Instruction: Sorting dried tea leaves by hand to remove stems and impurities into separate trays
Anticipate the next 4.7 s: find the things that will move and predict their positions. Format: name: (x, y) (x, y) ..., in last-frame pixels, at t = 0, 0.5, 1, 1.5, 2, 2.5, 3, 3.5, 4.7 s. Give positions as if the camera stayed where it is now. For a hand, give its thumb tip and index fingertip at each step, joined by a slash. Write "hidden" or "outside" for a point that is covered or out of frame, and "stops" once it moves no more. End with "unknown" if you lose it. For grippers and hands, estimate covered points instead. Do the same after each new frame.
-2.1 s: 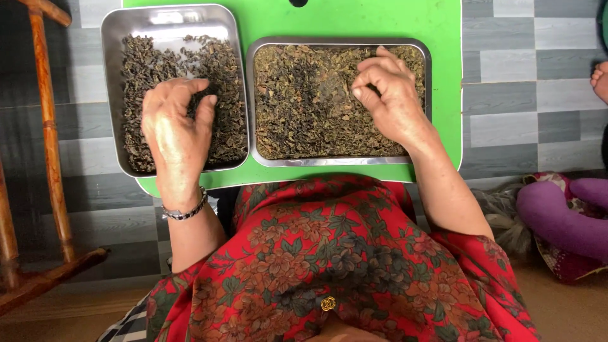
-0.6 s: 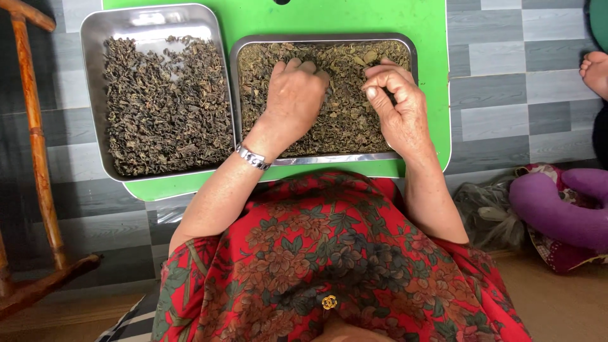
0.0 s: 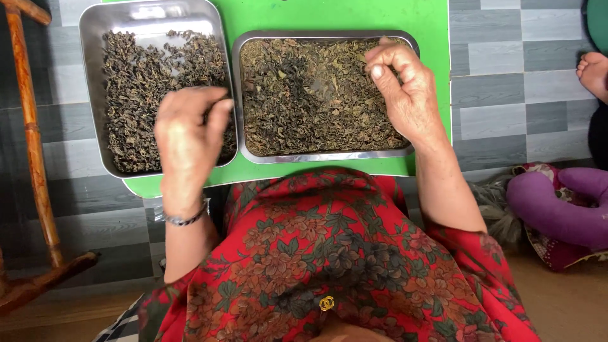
left hand: (230, 101)/(223, 94) (183, 123)/(175, 113) (148, 125)/(143, 116) (169, 115)/(157, 100) (219, 94)/(214, 71) (263, 84)/(258, 75) (311, 106)/(315, 91) (326, 109)/(328, 88) (171, 100)/(163, 97)
right hand: (368, 69)/(371, 74) (205, 75)/(209, 79) (271, 76)/(274, 74) (320, 100)/(318, 94) (330, 103)/(329, 97) (322, 106)/(317, 106) (324, 105)/(325, 105) (341, 94)/(338, 95) (343, 107)/(343, 104)

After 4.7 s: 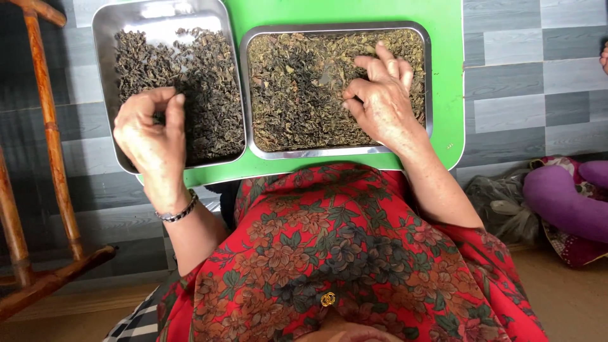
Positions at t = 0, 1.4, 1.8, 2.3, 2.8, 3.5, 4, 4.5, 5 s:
dried tea leaf with stem: hidden (377, 92) (374, 92) (362, 104) (356, 102) (337, 97) hidden hidden hidden
left hand: (179, 100)/(171, 97) (321, 96)/(325, 96) (321, 92)/(323, 87) (336, 98)/(336, 98) (335, 97)/(342, 91) (336, 101)/(333, 93) (181, 103)/(170, 99) (192, 111)/(182, 105) (195, 116)/(188, 108)
right hand: (351, 104)/(351, 101) (380, 98)/(376, 97) (376, 98)/(374, 100) (365, 108)/(363, 108) (358, 108)/(361, 106) (338, 101)/(340, 97) (358, 97)/(361, 90) (334, 91)/(325, 99) (338, 82)/(343, 88)

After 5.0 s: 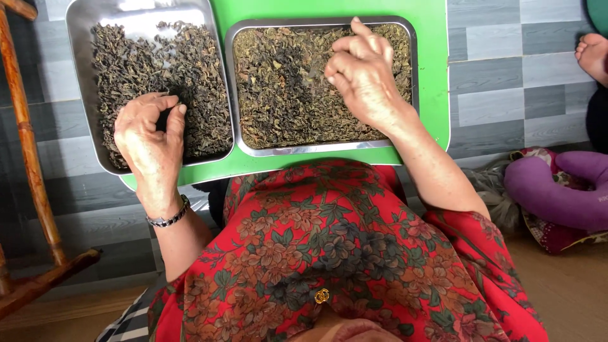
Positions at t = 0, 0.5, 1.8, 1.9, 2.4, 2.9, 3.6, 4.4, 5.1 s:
left hand: (181, 111)/(174, 103) (185, 114)/(177, 104) (182, 113)/(180, 110) (182, 113)/(178, 109) (189, 103)/(186, 103) (250, 102)/(243, 93) (245, 106)/(240, 99) (291, 106)/(287, 100) (288, 108)/(281, 104)
right hand: (329, 75)/(333, 81) (328, 82)/(329, 92) (248, 85)/(251, 86) (225, 88)/(224, 86) (321, 73)/(319, 60) (326, 95)/(329, 84) (323, 77)/(328, 84) (316, 82)/(316, 80) (336, 95)/(338, 103)

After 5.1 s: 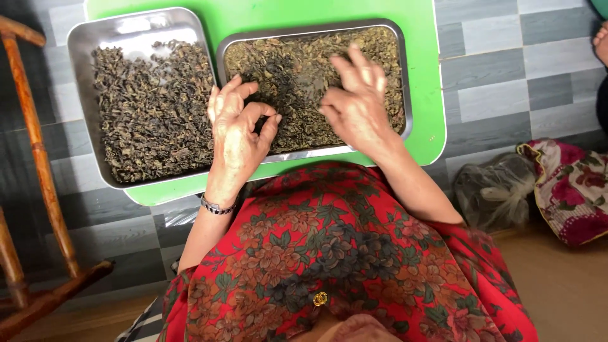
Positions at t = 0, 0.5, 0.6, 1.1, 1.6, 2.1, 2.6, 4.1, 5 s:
dried tea leaf piece: hidden hidden hidden hidden hidden (307, 77) (312, 97) hidden hidden
left hand: (277, 119)/(270, 116) (261, 110)/(250, 104) (272, 105)/(263, 96) (320, 135)/(306, 107) (313, 132)/(308, 120) (307, 132)/(307, 123) (307, 103)/(315, 91) (346, 106)/(356, 77) (319, 134)/(330, 127)
right hand: (325, 102)/(328, 110) (380, 88)/(396, 68) (380, 87)/(398, 64) (331, 80)/(327, 71) (282, 60)/(290, 72) (308, 81)/(304, 82) (315, 103)/(314, 97) (378, 96)/(381, 80) (365, 94)/(363, 88)

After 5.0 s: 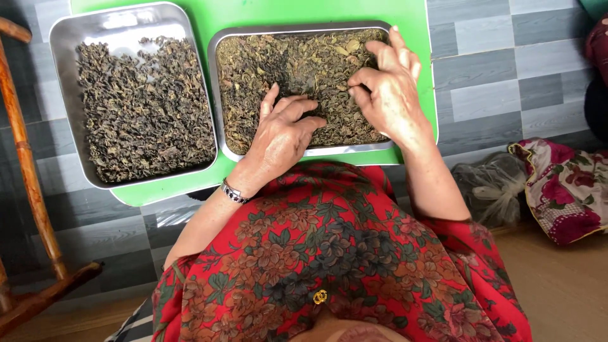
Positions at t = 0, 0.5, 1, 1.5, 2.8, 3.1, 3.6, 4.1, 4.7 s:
dried tea leaf piece: hidden hidden hidden hidden hidden (353, 83) (331, 88) hidden hidden
left hand: (309, 130)/(321, 122) (312, 130)/(321, 125) (308, 131)/(319, 127) (316, 116)/(325, 111) (318, 104)/(323, 95) (332, 101)/(334, 78) (324, 89)/(326, 84) (146, 105)/(142, 102) (151, 114)/(152, 109)
right hand: (356, 91)/(354, 84) (351, 92)/(350, 92) (354, 87)/(354, 86) (353, 88)/(352, 88) (349, 95)/(348, 91) (356, 84)/(352, 84) (335, 90)/(323, 87) (347, 94)/(352, 72) (338, 87)/(338, 69)

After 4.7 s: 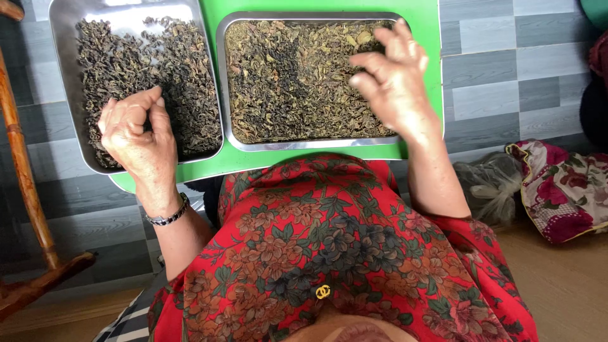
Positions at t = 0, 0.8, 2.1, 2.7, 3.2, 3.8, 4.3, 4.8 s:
left hand: (158, 102)/(160, 97) (159, 104)/(160, 97) (164, 104)/(158, 94) (166, 105)/(160, 96) (167, 104)/(163, 99) (199, 88)/(200, 90) (327, 113)/(327, 117) (328, 112)/(329, 112)
right hand: (350, 83)/(352, 64) (356, 67)/(367, 77) (364, 74)/(361, 76) (363, 69)/(364, 66) (343, 97)/(340, 82) (363, 75)/(373, 73) (365, 84)/(376, 83) (370, 82)/(379, 83)

